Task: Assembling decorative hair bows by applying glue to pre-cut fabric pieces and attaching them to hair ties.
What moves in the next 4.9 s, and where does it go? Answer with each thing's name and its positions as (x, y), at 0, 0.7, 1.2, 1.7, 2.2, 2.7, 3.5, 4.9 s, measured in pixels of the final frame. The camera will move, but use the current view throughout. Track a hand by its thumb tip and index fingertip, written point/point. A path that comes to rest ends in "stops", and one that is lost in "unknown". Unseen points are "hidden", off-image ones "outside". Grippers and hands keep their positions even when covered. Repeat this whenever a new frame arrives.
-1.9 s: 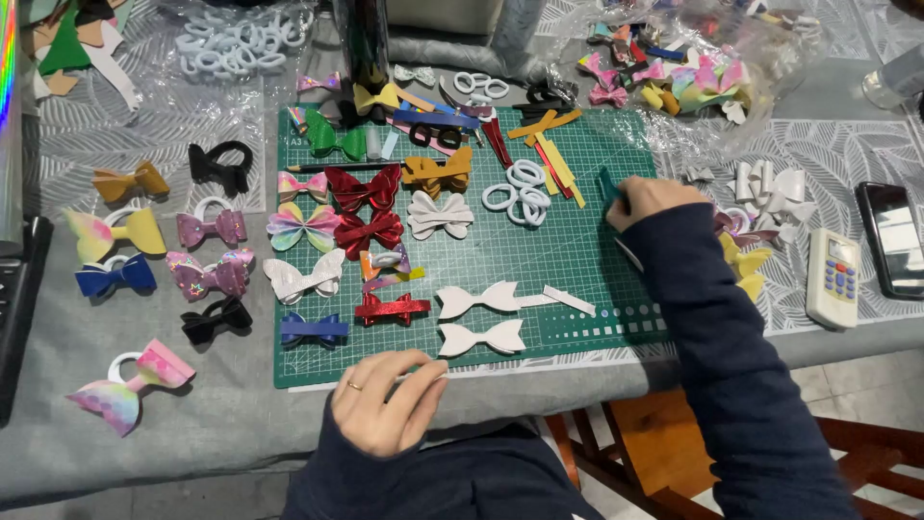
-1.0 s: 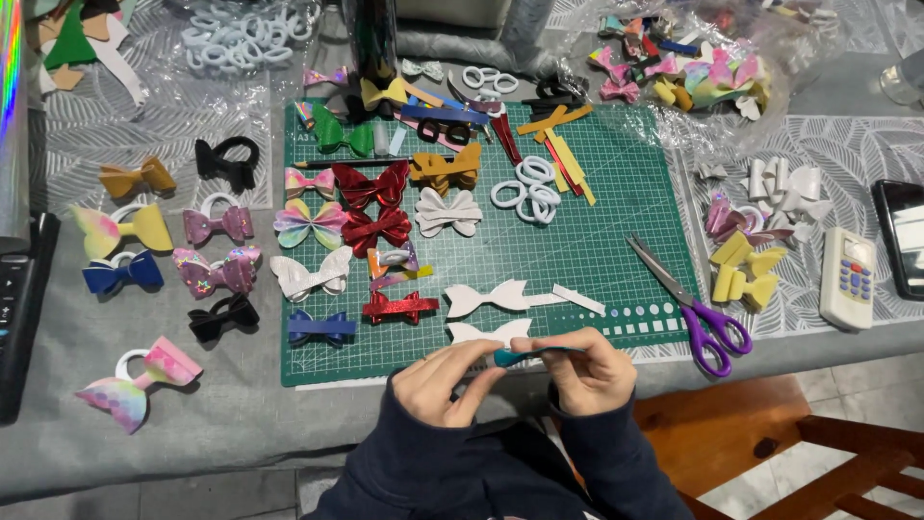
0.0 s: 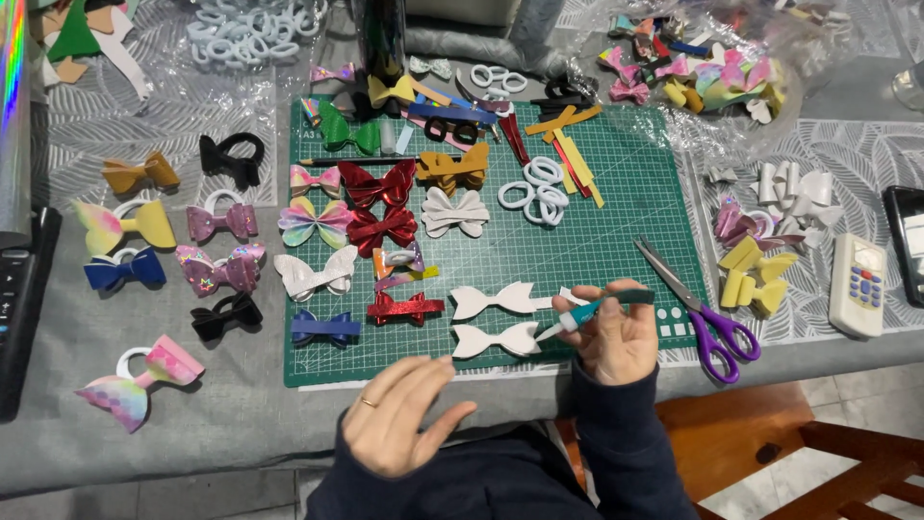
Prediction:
teal glue tube: (585, 312) (554, 327) (545, 332) (541, 332) (542, 332) (541, 333) (544, 332) (590, 246)
left hand: (469, 395)/(442, 365) (546, 427)/(512, 349) (547, 423)/(516, 353) (549, 420)/(517, 353) (548, 415)/(516, 351) (547, 416)/(517, 351) stops
right hand: (611, 302)/(609, 289) (563, 324)/(562, 317) (544, 334)/(547, 323) (542, 330)/(547, 325) (545, 328)/(548, 326) (545, 329)/(550, 325) (547, 328)/(553, 324) (591, 232)/(598, 213)

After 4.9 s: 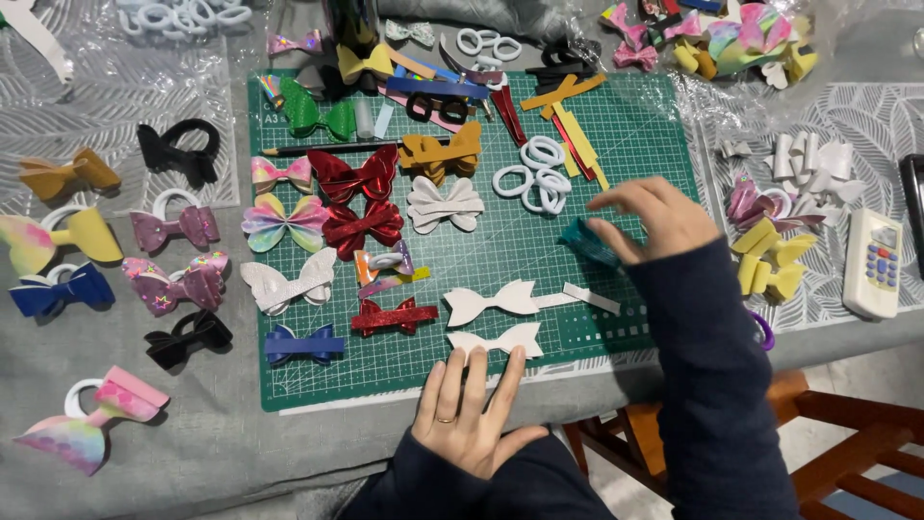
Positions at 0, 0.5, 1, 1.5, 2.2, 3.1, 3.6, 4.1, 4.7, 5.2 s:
white elastic hair tie: hidden (556, 252) (505, 382) (511, 374) (501, 380) (504, 361) (492, 344) stops
left hand: (547, 431)/(516, 357) (478, 396)/(471, 373) (488, 386)/(482, 370) (487, 370)/(491, 352) (505, 377)/(501, 348) (492, 361)/(473, 330) (472, 347)/(463, 314) (468, 341)/(462, 308) (456, 351)/(481, 333) (459, 368)/(477, 336)
right hand: (591, 228)/(599, 207) (570, 275)/(566, 258) (531, 393)/(515, 391) (511, 368)/(531, 359) (510, 381)/(537, 370) (514, 364)/(539, 353) (510, 341)/(522, 328) (502, 339)/(511, 324) (499, 341)/(511, 322) (503, 349)/(511, 328)

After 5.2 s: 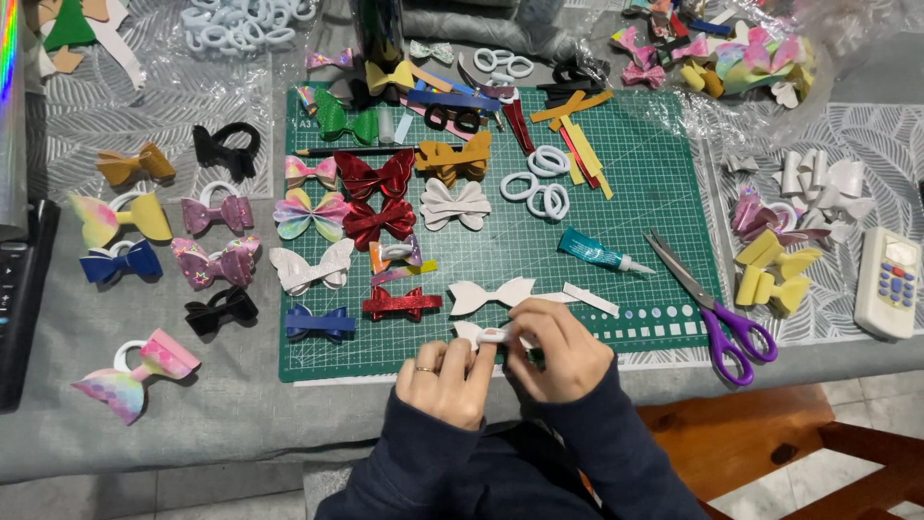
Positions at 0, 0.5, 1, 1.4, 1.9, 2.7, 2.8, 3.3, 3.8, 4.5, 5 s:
left hand: (469, 359)/(487, 328) (473, 362)/(482, 335) (487, 379)/(485, 334) (491, 383)/(485, 336) (489, 382)/(483, 335) (497, 383)/(484, 335) (495, 381)/(482, 334) (489, 381)/(484, 330) stops
right hand: (511, 343)/(518, 321) (520, 352)/(509, 329) (506, 374)/(509, 335) (495, 390)/(509, 330) (491, 393)/(505, 330) (491, 390)/(504, 328) (490, 389)/(505, 330) (494, 384)/(504, 325) stops

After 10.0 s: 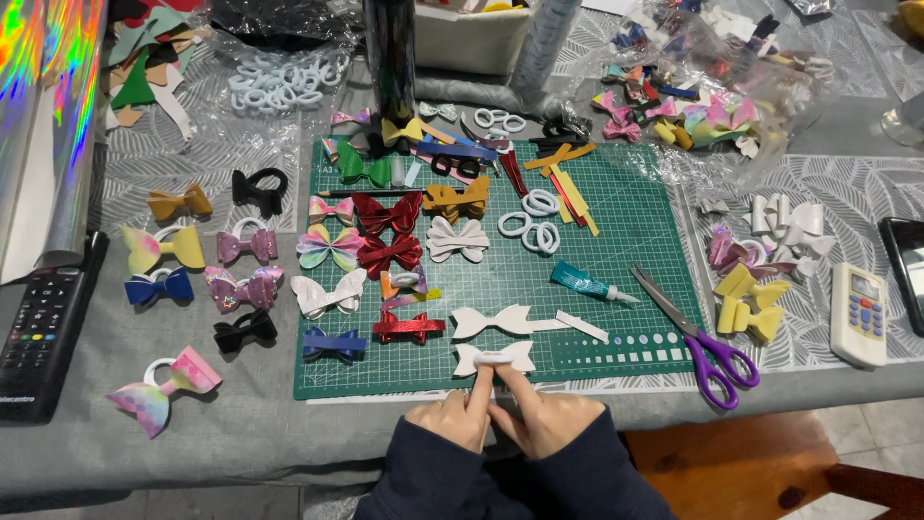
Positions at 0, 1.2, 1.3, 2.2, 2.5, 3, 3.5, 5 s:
right hand: (492, 407)/(500, 353) (490, 407)/(502, 359) (491, 407)/(503, 357) (492, 408)/(500, 354) (494, 410)/(503, 358) (510, 401)/(513, 358) stops

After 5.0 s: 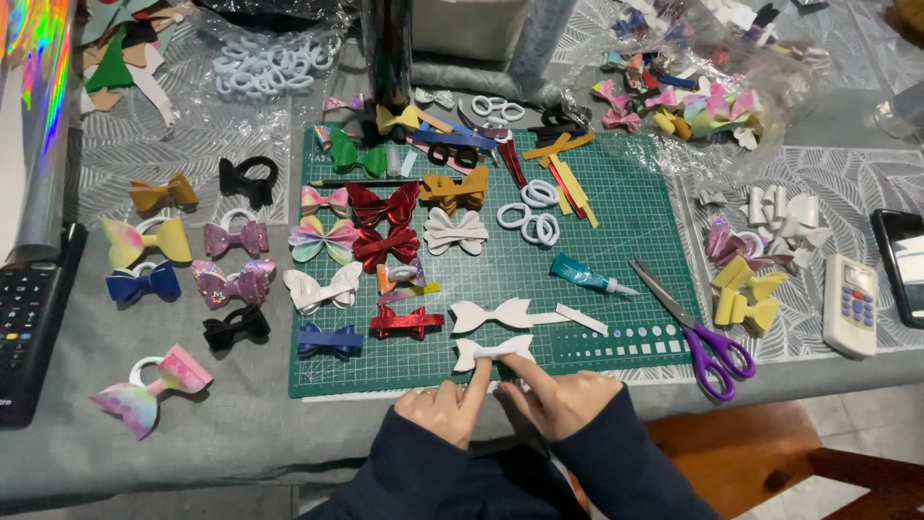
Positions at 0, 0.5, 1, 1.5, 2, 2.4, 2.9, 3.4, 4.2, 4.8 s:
white bow cutout: (492, 352) (492, 352) (492, 352) (492, 352) (492, 352) (492, 352) (492, 352) (492, 352) (505, 351) (510, 312)
white bow cutout: (489, 315) (489, 315) (489, 315) (489, 315) (489, 315) (489, 315) (489, 315) (489, 315) (519, 292) (532, 358)
white elastic hair tie: (494, 351) (498, 350) (495, 350) (501, 353) (492, 352) (504, 352) (495, 351) (502, 351) (501, 348) (500, 306)
left hand: (462, 397)/(483, 353) (459, 393)/(486, 353) (458, 392)/(482, 350) (469, 398)/(490, 355) (453, 392)/(480, 350) (466, 394)/(494, 351) (453, 397)/(482, 350) (465, 391)/(492, 352) (487, 372)/(492, 352) (486, 330)/(493, 315)
right hand: (506, 389)/(507, 351) (513, 388)/(506, 344) (513, 391)/(507, 346) (516, 394)/(511, 355) (500, 388)/(499, 353) (519, 383)/(519, 354) (512, 385)/(507, 349) (516, 379)/(516, 355) (539, 312)/(539, 277) (557, 375)/(554, 346)

